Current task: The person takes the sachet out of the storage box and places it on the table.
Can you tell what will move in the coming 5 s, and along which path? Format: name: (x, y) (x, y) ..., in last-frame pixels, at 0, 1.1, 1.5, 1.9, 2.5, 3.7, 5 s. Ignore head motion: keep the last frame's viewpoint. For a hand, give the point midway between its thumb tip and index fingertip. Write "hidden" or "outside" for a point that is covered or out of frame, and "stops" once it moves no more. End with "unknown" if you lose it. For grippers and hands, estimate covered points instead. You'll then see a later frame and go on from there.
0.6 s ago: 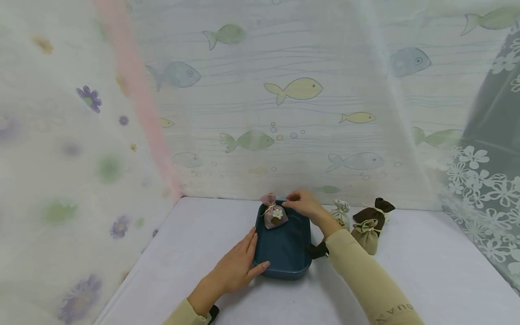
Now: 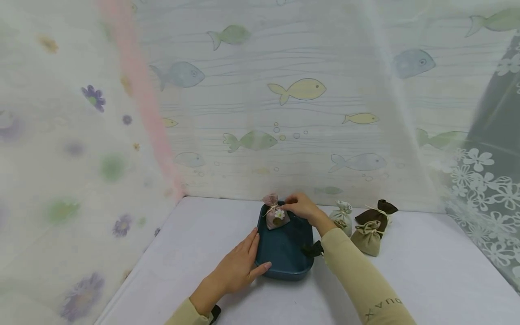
pink sachet with white flower: (276, 215) (276, 217) (277, 217) (279, 215) (283, 211) (313, 234) (349, 260)
right hand: (280, 204) (275, 214) (276, 214) (276, 212) (279, 205) (310, 228) (349, 256)

